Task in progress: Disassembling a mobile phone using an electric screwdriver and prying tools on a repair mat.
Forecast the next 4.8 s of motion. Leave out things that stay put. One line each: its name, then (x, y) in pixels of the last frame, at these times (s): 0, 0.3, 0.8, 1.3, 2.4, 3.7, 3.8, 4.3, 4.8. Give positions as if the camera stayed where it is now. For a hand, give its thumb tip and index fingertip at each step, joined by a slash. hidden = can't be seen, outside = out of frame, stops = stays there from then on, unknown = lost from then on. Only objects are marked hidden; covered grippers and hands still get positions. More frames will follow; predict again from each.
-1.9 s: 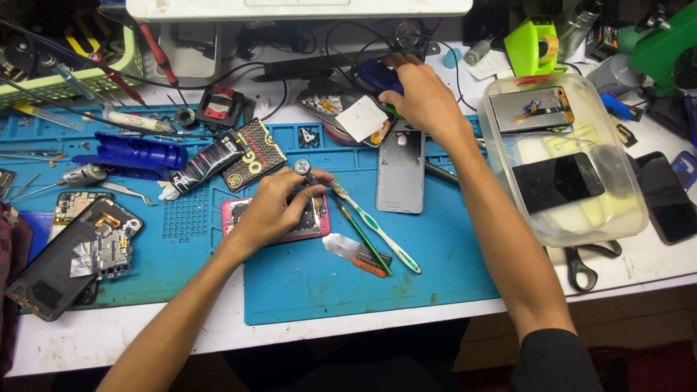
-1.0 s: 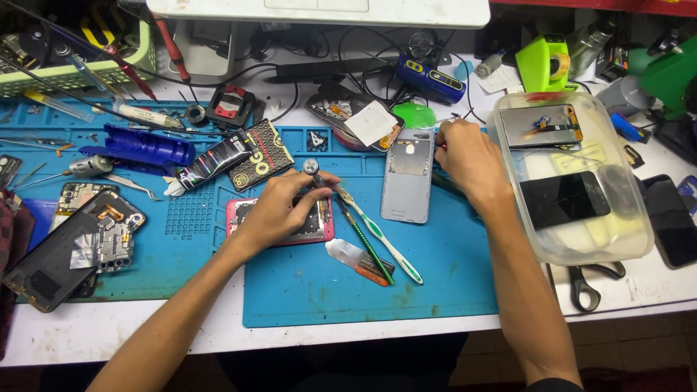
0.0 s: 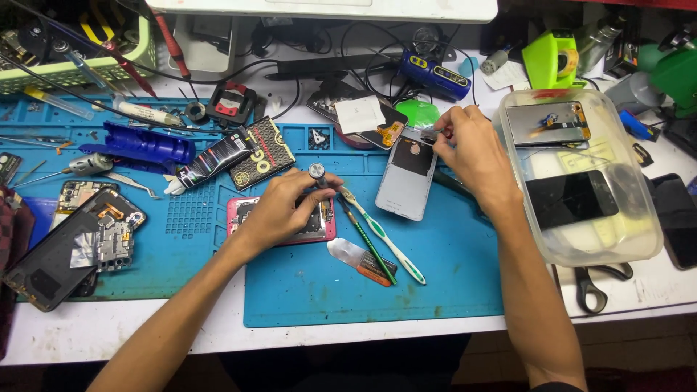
silver precision screwdriver: (321, 181) (320, 179) (320, 180) (324, 179) (340, 165) (324, 175) (325, 177) (329, 177) (332, 178)
left hand: (330, 191)/(341, 185) (330, 189)/(340, 183) (331, 191)/(342, 182) (331, 190)/(343, 181) (281, 153)/(305, 149) (313, 183)/(316, 180) (314, 185)/(318, 182) (321, 190)/(324, 186) (331, 199)/(323, 189)
right hand: (444, 140)/(441, 129) (454, 133)/(444, 126) (367, 168)/(363, 155) (348, 168)/(338, 152) (327, 170)/(345, 158) (327, 178)/(329, 167) (324, 177)/(325, 164) (333, 170)/(328, 154) (326, 177)/(334, 154)

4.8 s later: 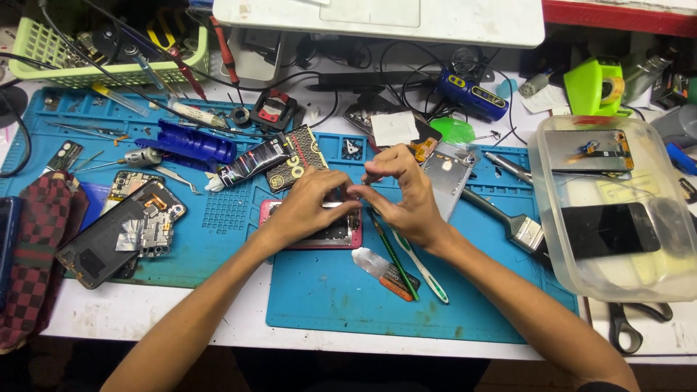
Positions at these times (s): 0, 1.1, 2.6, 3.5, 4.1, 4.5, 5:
pink phone frame: (311, 225) (311, 225) (311, 225) (321, 235) stops
silver precision screwdriver: (363, 187) (356, 186) (416, 135) (364, 178) (358, 183) stops
left hand: (358, 208)/(351, 198) (348, 192)/(347, 190) (347, 190)/(353, 176) (359, 230)/(333, 178) (358, 231)/(336, 176) (360, 230)/(335, 180) (357, 231)/(332, 184)
right hand: (357, 186)/(367, 165) (360, 186)/(354, 164) (422, 133)/(433, 107) (366, 172)/(369, 151) (361, 182)/(369, 164) (362, 181)/(368, 163) (354, 185)/(362, 169)

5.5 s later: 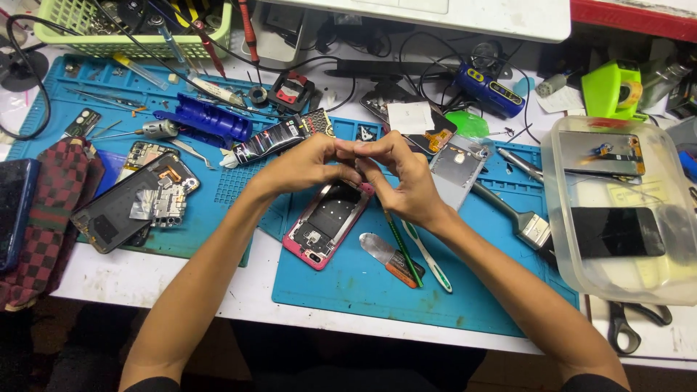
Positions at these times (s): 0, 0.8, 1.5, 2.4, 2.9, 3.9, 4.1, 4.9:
silver precision screwdriver: (356, 163) (359, 156) (359, 157) (336, 131) (334, 130) (358, 148) (364, 154) (373, 164)
left hand: (365, 184)/(375, 176) (371, 191)/(361, 172) (367, 185)/(362, 170) (359, 153)/(357, 146) (352, 146)/(352, 140) (370, 175)/(371, 169) (368, 178)/(376, 169) (364, 179)/(381, 171)
right hand: (361, 164)/(358, 152) (353, 167)/(364, 146) (356, 171)/(364, 149) (381, 143)/(366, 117) (371, 177)/(364, 166) (386, 151)/(379, 140) (378, 153)/(371, 129) (376, 162)/(372, 138)

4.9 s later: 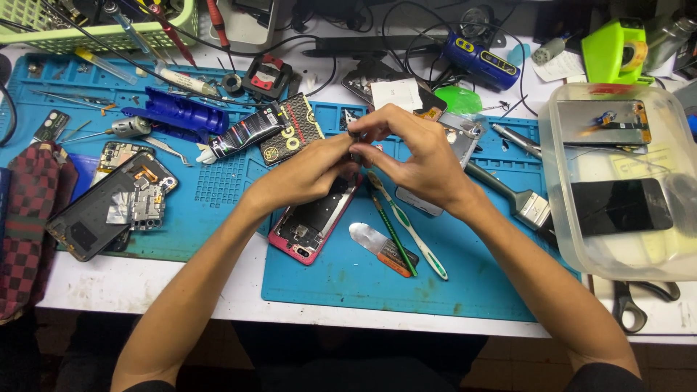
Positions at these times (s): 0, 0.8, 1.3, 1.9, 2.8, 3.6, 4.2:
silver precision screwdriver: (355, 150) (354, 155) (348, 157) (345, 156) (338, 134) (316, 107) (388, 115)
left hand: (349, 166)/(366, 157) (368, 174)/(373, 162) (366, 189)/(356, 168) (367, 186)/(356, 166) (358, 158)/(358, 157) (340, 123)/(349, 110) (345, 151)/(331, 104)
right hand: (356, 148)/(349, 123) (351, 166)/(351, 143) (350, 170)/(358, 158) (344, 177)/(349, 157) (360, 145)/(345, 109) (384, 136)/(381, 138) (377, 111)/(377, 111)

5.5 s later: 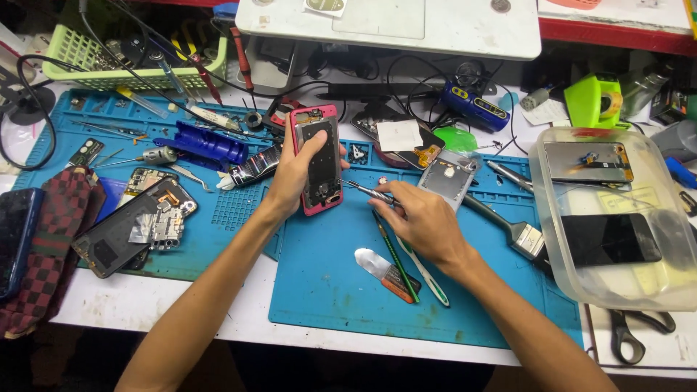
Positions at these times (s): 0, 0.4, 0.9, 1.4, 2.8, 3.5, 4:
pink phone frame: (317, 160) (318, 162) (321, 162) (321, 162) (330, 170) stops
silver precision screwdriver: (372, 193) (374, 198) (375, 199) (374, 198) (376, 205) (373, 203) (405, 183)
left hand: (323, 133)/(316, 113) (292, 131)/(336, 132) (291, 131)/(344, 138) (289, 130)/(343, 138) (305, 142)/(348, 136) (305, 144)/(343, 136) (298, 138)/(348, 143)
right hand: (375, 202)/(374, 191) (376, 202)/(372, 195) (376, 202)/(373, 196) (375, 200)/(372, 195) (378, 220)/(379, 189) (377, 210)/(376, 203) (409, 185)/(403, 183)

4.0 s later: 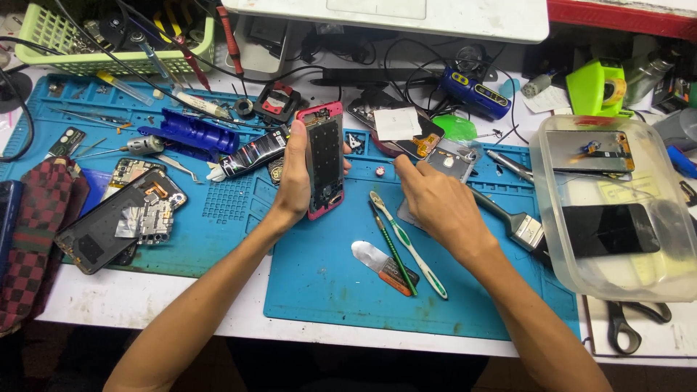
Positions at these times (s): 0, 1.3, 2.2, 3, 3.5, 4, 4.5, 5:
silver precision screwdriver: (404, 173) (358, 206) (354, 207) (365, 213) (359, 211) (382, 186) (358, 205) (358, 204)
left hand: (291, 127)/(344, 131) (292, 121)/(344, 134) (296, 129)/(346, 138) (311, 139)/(342, 128) (310, 140)/(342, 129) (307, 135)/(341, 131) (296, 123)/(344, 135) (300, 125)/(349, 138)
right hand: (407, 176)/(402, 173) (357, 211)/(348, 198) (364, 204)/(370, 221) (371, 226)/(373, 205) (365, 215)/(364, 211) (381, 199)/(381, 186) (362, 212)/(354, 200) (364, 211)/(356, 201)

